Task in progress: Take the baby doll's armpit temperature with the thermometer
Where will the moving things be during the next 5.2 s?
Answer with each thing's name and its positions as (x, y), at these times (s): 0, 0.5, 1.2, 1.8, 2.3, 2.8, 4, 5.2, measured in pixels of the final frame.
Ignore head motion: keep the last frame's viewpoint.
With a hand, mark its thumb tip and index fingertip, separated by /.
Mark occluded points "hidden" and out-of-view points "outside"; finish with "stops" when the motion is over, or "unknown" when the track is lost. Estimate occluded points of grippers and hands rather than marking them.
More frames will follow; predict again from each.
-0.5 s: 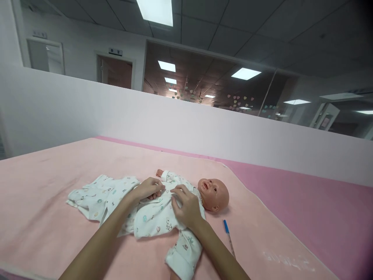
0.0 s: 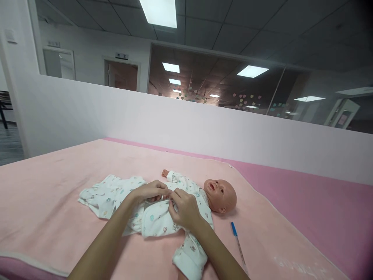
pen-like thermometer with blue cap: (238, 243) (238, 243) (238, 243) (238, 243) (241, 241) hidden (168, 193) (230, 233)
left hand: (171, 194)/(164, 199) (168, 210)/(168, 202) (166, 211)/(169, 199) (169, 199)/(165, 195) (173, 191)/(168, 195) (176, 175)/(172, 183) (161, 169)/(171, 173) (165, 171)/(163, 184)
right hand: (174, 202)/(172, 202) (173, 198)/(171, 200) (173, 199)/(170, 199) (170, 202)/(168, 198) (204, 191)/(206, 185) unknown

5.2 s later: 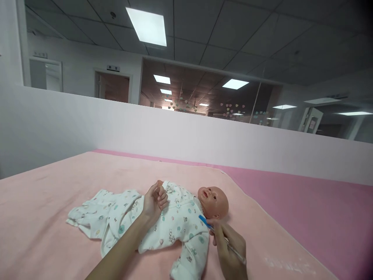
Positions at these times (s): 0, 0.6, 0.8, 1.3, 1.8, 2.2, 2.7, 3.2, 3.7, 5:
pen-like thermometer with blue cap: (220, 236) (225, 242) stops
left hand: (160, 182)/(158, 196) (163, 184)/(160, 199) (179, 187)/(170, 203) (192, 204)/(194, 204) (193, 207)/(195, 206) (191, 202)/(194, 203) (185, 190)/(186, 197) (179, 207)/(181, 209) (176, 205)/(178, 207) (177, 204)/(177, 204)
right hand: (214, 225)/(205, 224) (235, 244)/(222, 232) (225, 224)/(214, 215) (197, 205)/(191, 195) (199, 207)/(194, 198) (195, 207)/(189, 197) (198, 204)/(192, 198) (185, 209)/(181, 209) (182, 209)/(179, 206) (183, 207)/(177, 202)

